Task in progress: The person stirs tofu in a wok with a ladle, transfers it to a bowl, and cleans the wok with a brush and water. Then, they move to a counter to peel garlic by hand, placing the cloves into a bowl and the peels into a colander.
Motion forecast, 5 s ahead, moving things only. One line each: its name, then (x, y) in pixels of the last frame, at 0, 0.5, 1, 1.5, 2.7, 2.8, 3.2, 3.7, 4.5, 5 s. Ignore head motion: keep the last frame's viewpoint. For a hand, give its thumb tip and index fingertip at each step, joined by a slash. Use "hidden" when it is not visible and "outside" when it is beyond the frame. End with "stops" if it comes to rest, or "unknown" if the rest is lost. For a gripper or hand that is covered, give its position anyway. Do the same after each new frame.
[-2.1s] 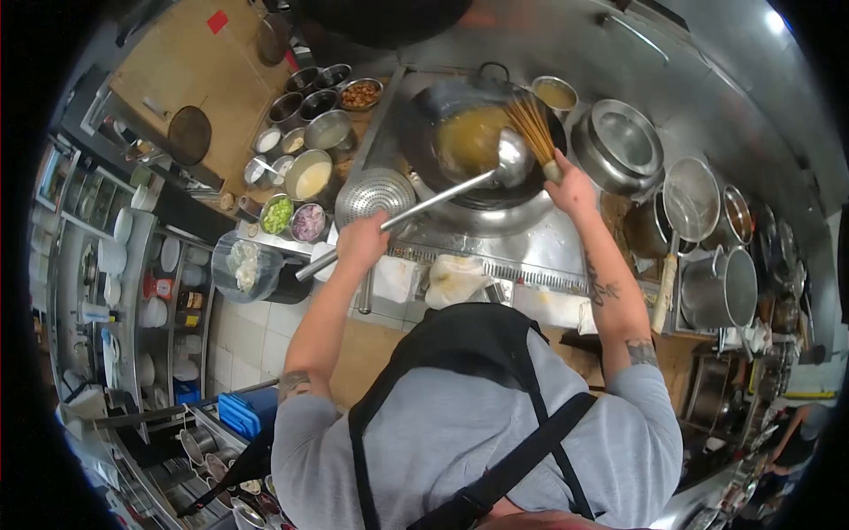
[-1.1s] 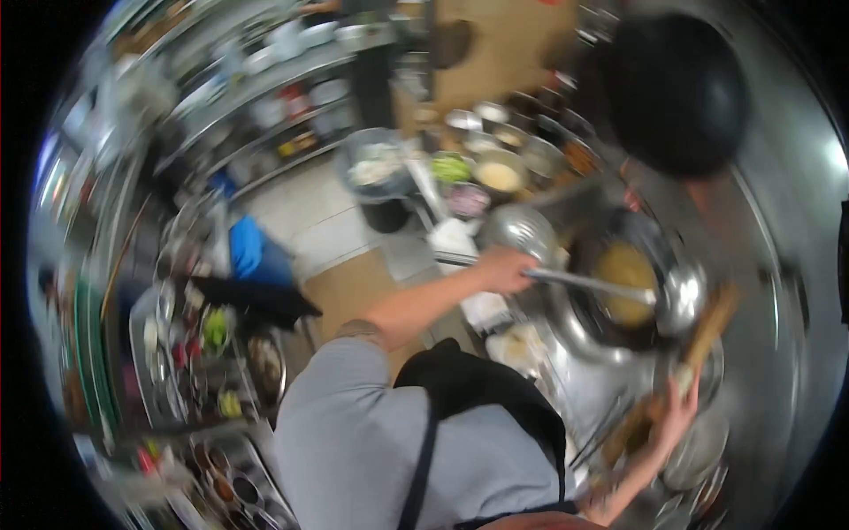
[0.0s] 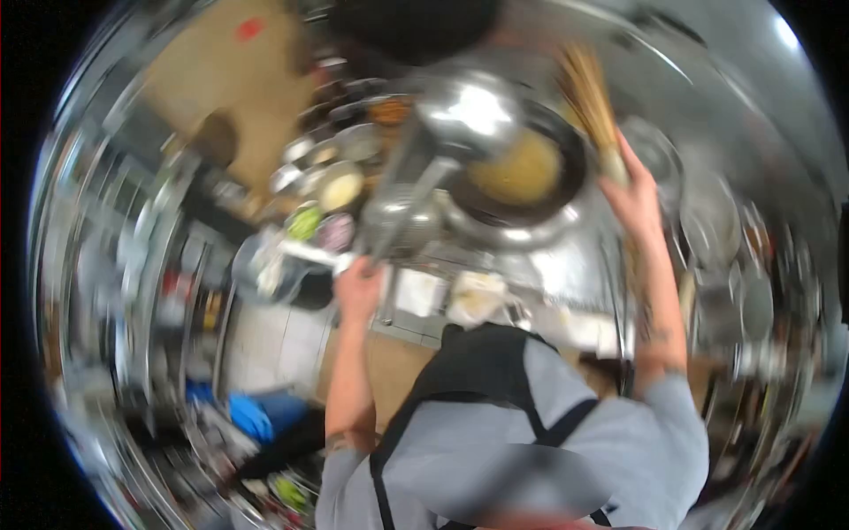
long steel ladle: (431, 183) (453, 160) (577, 230) (605, 268) (613, 277) stops
bamboo wok brush: (596, 117) (645, 158) (662, 273) (628, 376) (493, 177) (497, 153) (502, 148) (493, 153) (519, 169) (538, 168)
stained white cloth: (475, 298) (475, 298) (475, 298) (475, 298) (503, 295) (503, 292) (446, 276) (435, 303) (411, 304) (406, 299)
left hand: (383, 265)/(374, 267) (413, 249)/(393, 261) (543, 263)/(538, 266) (601, 310)/(596, 310) (492, 304)/(493, 283) (495, 299)/(495, 279) (426, 273)/(448, 266) (417, 303)/(435, 301) (398, 301)/(412, 294) (391, 298)/(405, 291)
right hand: (605, 180)/(618, 133) (632, 215)/(661, 178) (628, 325)/(666, 303) (589, 404)/(623, 395) (505, 176)/(509, 172) (501, 162)/(507, 159) (508, 160)/(512, 152) (496, 162)/(502, 156) (536, 172)/(536, 164) (558, 168)/(559, 164)

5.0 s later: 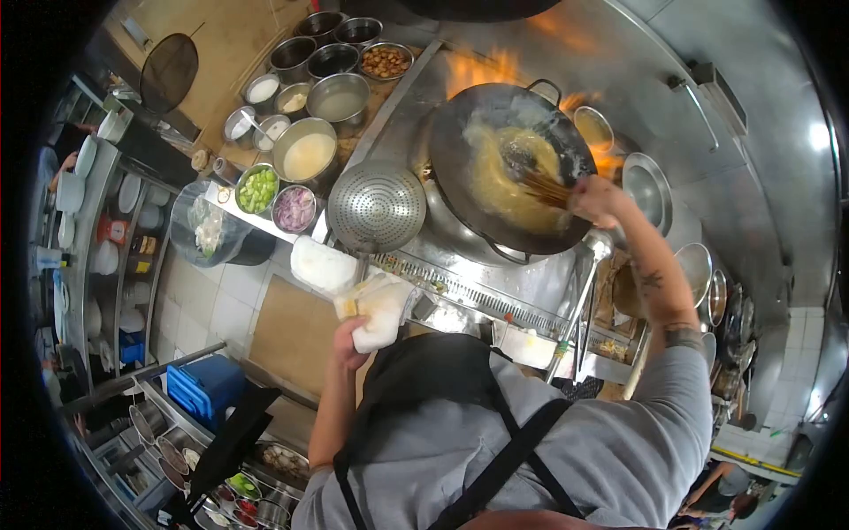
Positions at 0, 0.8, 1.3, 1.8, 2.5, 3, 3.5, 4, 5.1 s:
long steel ladle: (584, 294) (584, 294) (584, 294) (584, 294) (584, 294) (584, 294) (584, 294) (584, 294) (633, 376)
bamboo wok brush: (550, 192) (502, 162) (577, 247) (596, 326) (554, 302) (526, 279) (640, 245) hidden (550, 303)
black wok: (512, 170) (522, 168) (540, 182) (537, 187) (522, 208) (566, 202) (524, 194) (515, 168) (516, 165)
stained white cloth: (375, 311) (387, 312) (493, 281) (497, 259) (460, 314) (514, 296) (463, 293) (491, 246) (491, 317)
left hand: (362, 317)/(376, 303) (377, 317)/(383, 305) (482, 251)/(497, 259) (497, 237)/(501, 238) (452, 286)/(447, 267) (491, 285)/(493, 261) (459, 262)/(456, 251) (497, 236)/(479, 226) (480, 274)/(488, 296)
right hand: (574, 202)/(573, 195) (508, 178)/(510, 168) (588, 269)/(588, 261) (592, 355)/(588, 341) (548, 343)/(556, 313) (528, 308)/(524, 283) (628, 271)/(633, 263) (549, 320)/(560, 311) (547, 379)/(549, 376)

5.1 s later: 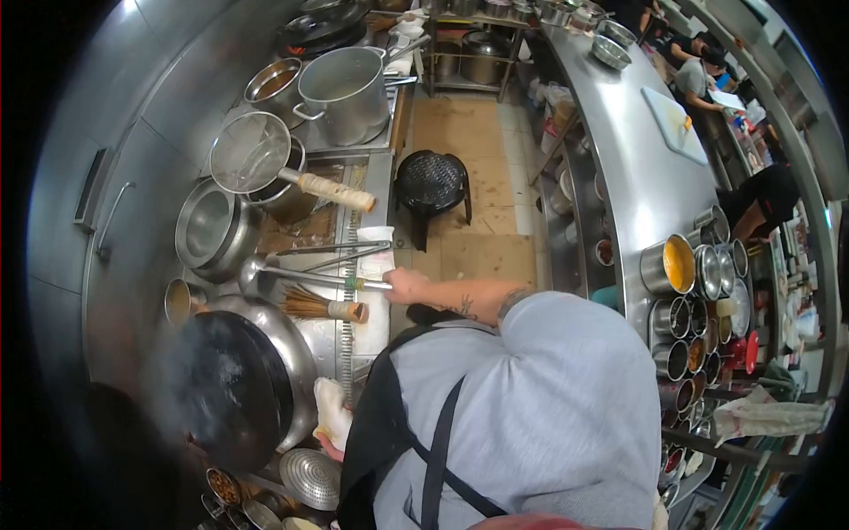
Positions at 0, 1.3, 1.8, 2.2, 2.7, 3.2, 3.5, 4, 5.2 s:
long steel ladle: (305, 277) (187, 291) (241, 361) (207, 262) (217, 232) (197, 288) (227, 316) (177, 224) (318, 278)
stained white cloth: (333, 413) (334, 430) (289, 412) (337, 431) (363, 441) (353, 406) (361, 412) (357, 419) (358, 409)
left hand: (306, 432)/(324, 408) (316, 451)/(316, 434) (274, 422)/(277, 417) (321, 446)/(321, 436) (355, 453)/(345, 450) (361, 409)/(344, 415) (363, 420)/(339, 433) (362, 438)/(338, 450) (418, 329)/(405, 317)
right hand: (390, 295)/(389, 287) (200, 264)/(201, 288) (295, 341)/(283, 352) (273, 276)/(261, 272) (222, 225)/(222, 235) (220, 256)/(219, 288) (271, 294)/(259, 314) (235, 250)/(221, 240) (496, 331)/(488, 310)

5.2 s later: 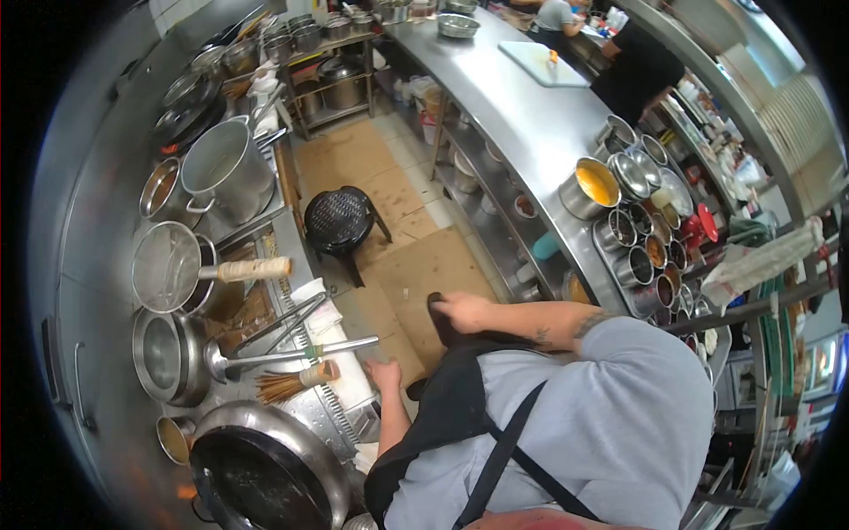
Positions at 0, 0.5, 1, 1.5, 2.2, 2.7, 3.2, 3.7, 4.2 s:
left hand: (390, 359)/(372, 354) (390, 362)/(362, 358) (383, 347)/(381, 353) (400, 325)/(390, 327) (413, 330)/(408, 331) (426, 346)/(418, 351) (441, 269)/(433, 268) (476, 241)/(472, 246) (442, 283)/(442, 291)
right hand: (458, 325)/(442, 310) (559, 324)/(559, 321) (534, 256)/(526, 246) (545, 254)/(534, 246) (520, 269)/(512, 263) (472, 261)/(459, 260) (495, 239)/(483, 237) (509, 240)/(523, 248) (459, 258)/(477, 257)

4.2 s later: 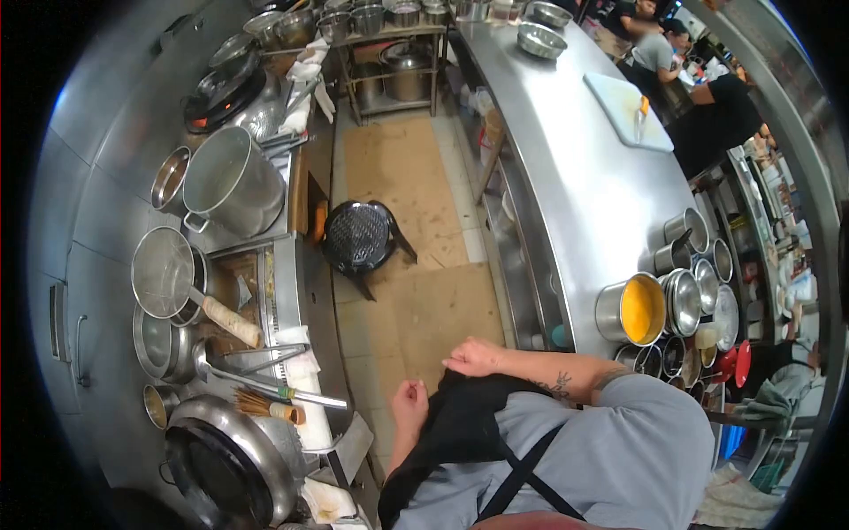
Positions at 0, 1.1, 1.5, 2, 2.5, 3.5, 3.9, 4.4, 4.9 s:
large steel colander: hidden hidden hidden (579, 487) (579, 487) (541, 519) (507, 492) (497, 432) (556, 331)
steel bowl of garlic: hidden hidden hidden (580, 484) (580, 484) (539, 512) (503, 479) (490, 411) (539, 310)
left hand: (422, 380)/(420, 388) (545, 363)/(553, 370) (536, 408)/(536, 415) (527, 485)/(526, 483) (565, 485)/(550, 474) (500, 506)/(502, 501) (453, 492)/(455, 485) (431, 453)/(433, 438) (470, 358)/(470, 344)
right hand: (448, 363)/(469, 365) (516, 410)/(519, 416) (483, 438)/(483, 439) (490, 482)/(488, 479) outside/(446, 529) outside outside (536, 498)/(537, 494) (593, 402)/(594, 382)

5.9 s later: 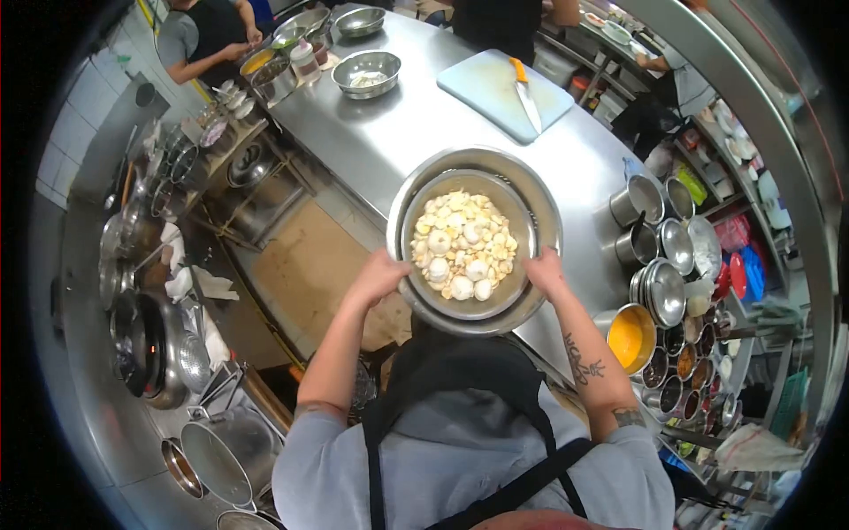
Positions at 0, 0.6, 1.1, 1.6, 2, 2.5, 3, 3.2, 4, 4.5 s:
large steel colander: (475, 241) (469, 235) (427, 215) (408, 218) (406, 183) stops
steel bowl of garlic: (467, 244) (452, 236) (462, 249) (490, 225) (557, 263) (537, 275) (518, 267) stops
white garlic bulb: (474, 232) (417, 216) (436, 226) (498, 240) (560, 254) (539, 269) (516, 258) (514, 264) (505, 282) (506, 277)
left hand: (409, 269)/(414, 261) (388, 237)/(396, 214) (372, 223)/(380, 218) (368, 178)/(366, 169) (402, 199)/(390, 158) (458, 250)/(472, 210) (496, 261)/(523, 220) (508, 292)/(534, 261) (493, 289)/(504, 271) (507, 289)/(508, 273)
right hand: (526, 259)/(538, 254) (518, 258)/(519, 260) (508, 265)/(510, 263) (535, 290)/(543, 280) (576, 335)/(586, 315) (549, 334)/(559, 321) (523, 323)/(525, 321) (516, 331)/(520, 344) (515, 286)/(516, 280) (512, 286)/(511, 285)

